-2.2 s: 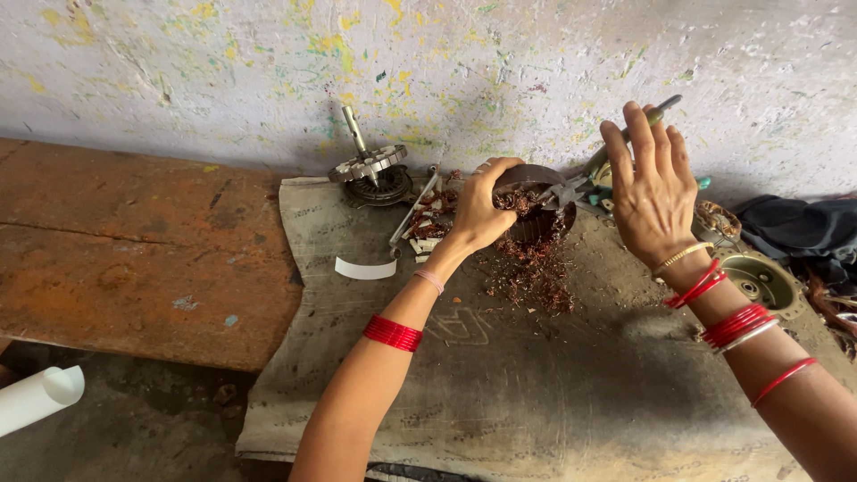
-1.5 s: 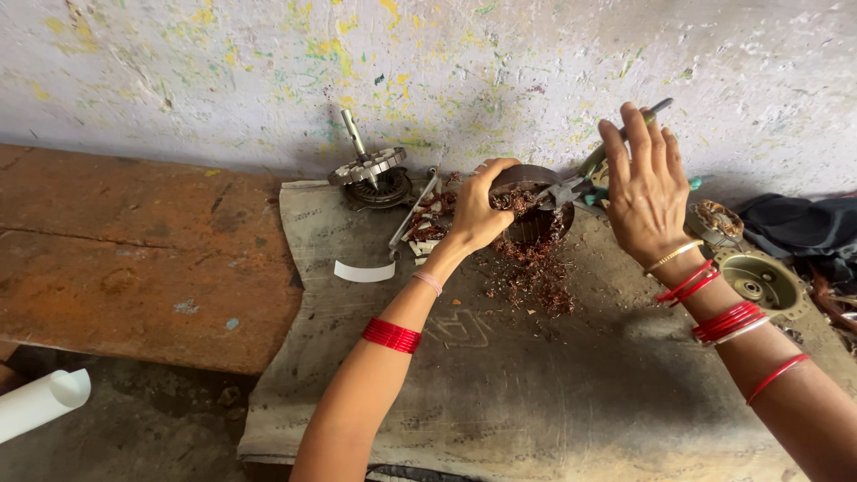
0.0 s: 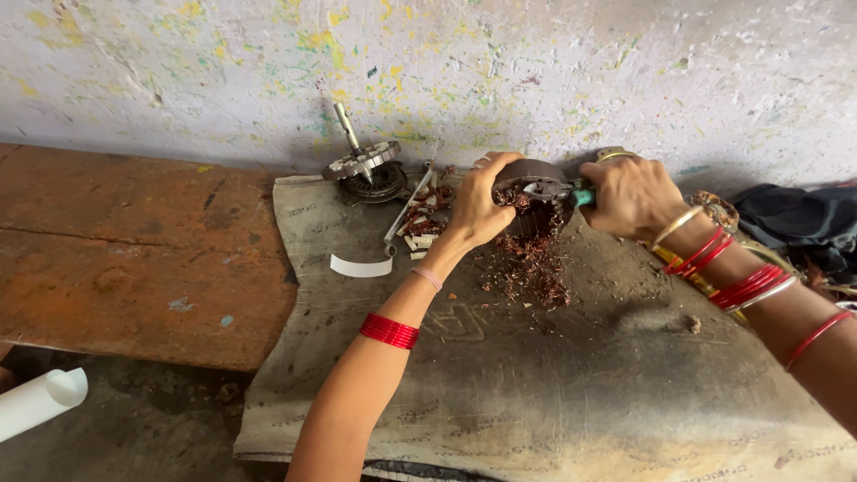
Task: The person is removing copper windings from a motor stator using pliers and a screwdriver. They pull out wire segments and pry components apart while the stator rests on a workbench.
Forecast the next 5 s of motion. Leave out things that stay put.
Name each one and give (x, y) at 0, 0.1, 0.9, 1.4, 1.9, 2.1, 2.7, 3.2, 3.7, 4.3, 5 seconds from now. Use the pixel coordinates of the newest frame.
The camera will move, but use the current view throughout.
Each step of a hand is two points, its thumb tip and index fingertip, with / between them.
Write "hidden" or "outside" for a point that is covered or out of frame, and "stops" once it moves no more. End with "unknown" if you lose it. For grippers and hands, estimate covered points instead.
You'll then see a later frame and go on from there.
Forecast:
round motor stator with copper windings: (533, 201) (532, 201) (530, 202) (512, 197) (513, 201) (514, 202) (517, 202) (510, 212) (507, 198) stops
green-handled pliers: (578, 193) (577, 193) (587, 232) (607, 281) (628, 204) (635, 188) (625, 190) (618, 194) (610, 196) (577, 202) (585, 201)
left hand: (506, 208)/(524, 168) (506, 208)/(524, 166) (505, 209)/(524, 167) (492, 197)/(503, 154) (489, 208)/(499, 163) (490, 210)/(502, 161) (493, 214)/(504, 166) (484, 216)/(504, 145) (509, 203)/(490, 127) (492, 207)/(494, 148) (497, 201)/(492, 147)
right hand: (598, 197)/(598, 192) (608, 198)/(594, 191) (604, 261)/(610, 263) (620, 280)/(618, 260) (649, 190)/(639, 179) (665, 191)/(636, 153) (608, 184)/(599, 178) (587, 201)/(584, 192) (575, 216)/(581, 194) (551, 225)/(558, 202) (573, 207)/(587, 180)

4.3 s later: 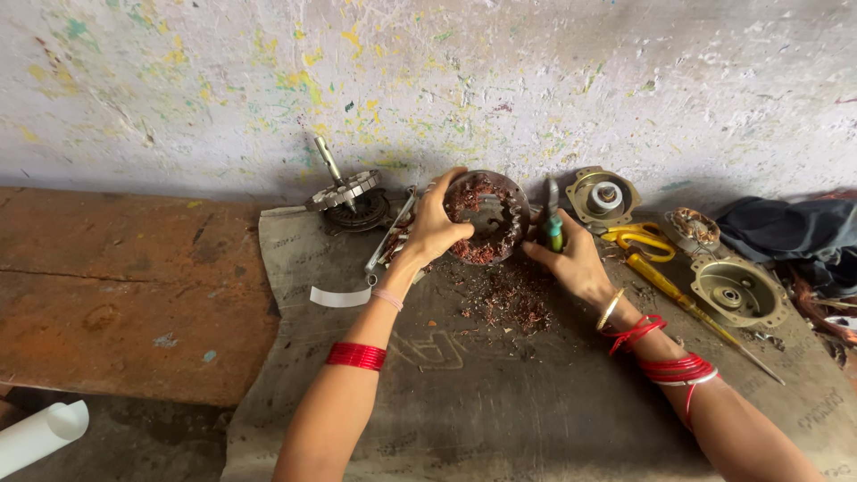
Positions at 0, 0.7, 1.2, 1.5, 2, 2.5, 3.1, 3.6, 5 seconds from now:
green-handled pliers: (552, 225) (559, 224) (572, 211) (572, 211) (571, 211) (566, 206) (561, 225) (552, 228) (569, 214)
left hand: (468, 232)/(468, 173) (472, 226)/(466, 173) (471, 230)/(475, 177) (477, 235)/(482, 179) (474, 235)/(482, 179) (477, 229)/(481, 175) (494, 229)/(480, 177) (473, 219)/(478, 175) (467, 222)/(470, 178)
right hand: (527, 249)/(534, 225) (548, 230)/(560, 203) (590, 233)/(591, 172) (598, 229)/(597, 167) (602, 225)/(598, 162) (596, 219)/(596, 163) (569, 234)/(582, 214) (566, 252)/(562, 242) (590, 224)/(578, 170)

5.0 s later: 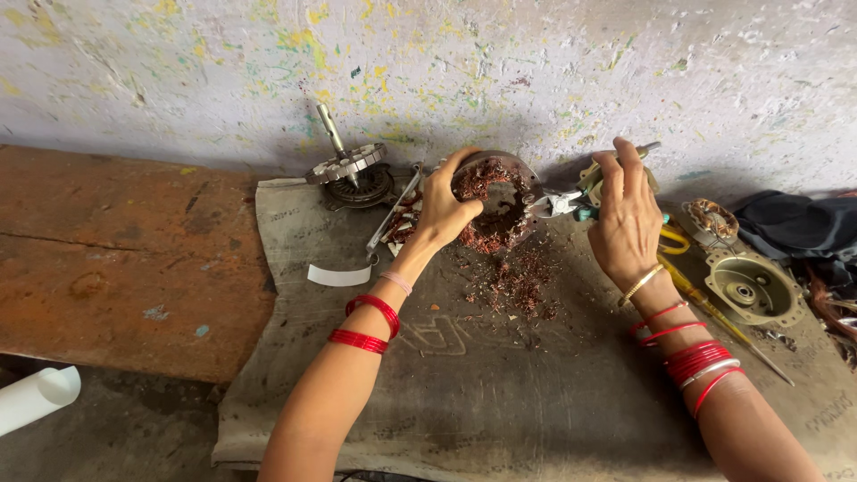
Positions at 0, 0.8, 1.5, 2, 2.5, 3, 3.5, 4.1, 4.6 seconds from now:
green-handled pliers: (587, 199) (591, 189) (586, 191) (584, 194) (578, 206) (564, 216) (592, 213) (579, 215) (584, 195)
right hand: (609, 211)/(601, 152) (614, 199)/(614, 143) (609, 208)/(611, 142) (608, 214)/(608, 148) (599, 212)/(595, 188) (587, 241)/(577, 234) (585, 255)/(577, 234) (558, 259)/(554, 244) (561, 227)/(563, 227)

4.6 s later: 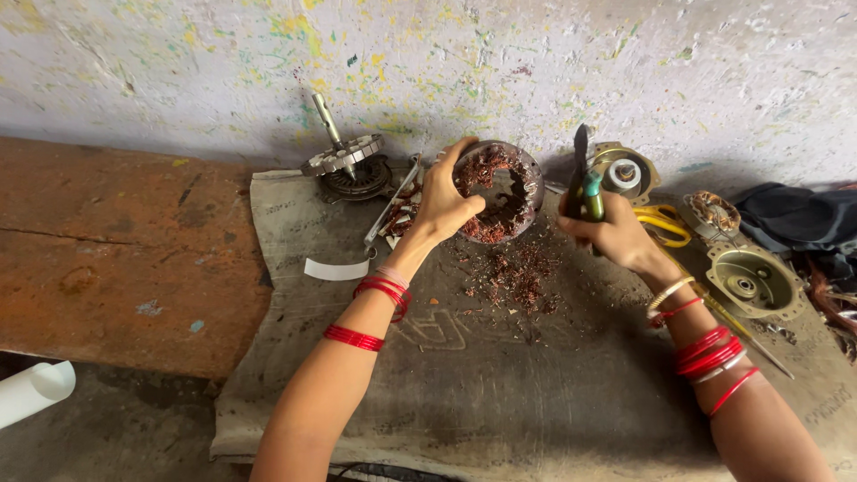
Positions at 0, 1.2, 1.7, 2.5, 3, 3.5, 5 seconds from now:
round motor stator with copper windings: (497, 190) (503, 196) (506, 199) (513, 205) stops
left hand: (475, 204)/(481, 145) (487, 212)/(494, 149) (486, 215)/(503, 157) (489, 218)/(513, 160) (488, 220)/(514, 164) (487, 218)/(513, 160) (509, 230)/(530, 189)
right hand: (563, 222)/(565, 221) (631, 195)/(639, 130) (630, 201)/(641, 129) (651, 196)/(643, 117) (635, 193)/(612, 125) (628, 195)/(615, 169) (615, 214)/(602, 165)

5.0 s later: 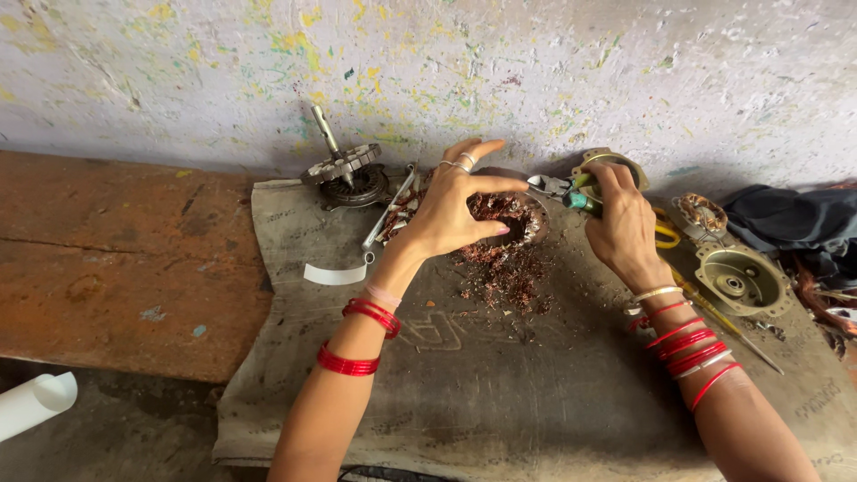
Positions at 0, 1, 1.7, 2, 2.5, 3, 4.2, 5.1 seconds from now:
green-handled pliers: (580, 195) (570, 195) (577, 202) (586, 201) (591, 271) stops
long yellow screwdriver: (710, 309) (710, 309) (710, 309) (710, 309) (710, 309) (685, 297) (570, 170) (569, 172)
left hand: (502, 231)/(521, 191) (502, 222)/(497, 208) (507, 219)/(512, 201) (510, 225)/(503, 199) (508, 245)/(509, 153) (499, 238)/(511, 167) (509, 248)/(518, 168) (507, 240)/(522, 170)
right hand: (605, 214)/(590, 168) (608, 195)/(603, 174) (578, 206)/(580, 187) (593, 210)/(595, 196) (672, 269)/(688, 259) (658, 284)/(668, 261) (675, 147)/(708, 128) (675, 148)/(708, 136)

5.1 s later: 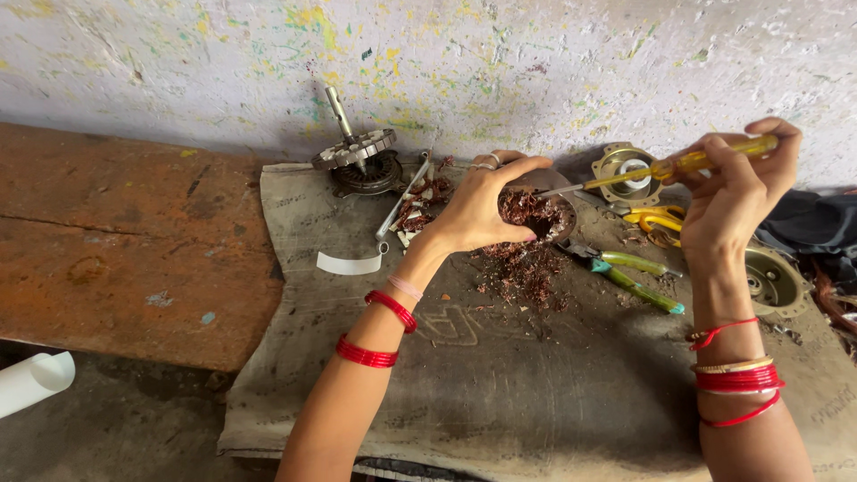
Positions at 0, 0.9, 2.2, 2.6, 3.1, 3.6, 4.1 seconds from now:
long yellow screwdriver: (649, 171) (552, 111) (623, 196) (623, 201) (620, 200) (611, 202) (621, 210)
left hand: (531, 236)/(552, 164) (526, 231)/(551, 171) (536, 221)/(546, 182) (539, 225)/(552, 182) (520, 234)/(533, 185) (517, 229)/(530, 188) (516, 227)/(533, 195)
right hand: (714, 147)/(750, 136) (550, 43)/(548, 15) (612, 185)/(639, 167) (564, 209)/(591, 197) (535, 223)/(592, 209) (534, 225)/(594, 211) (534, 227)/(587, 213)

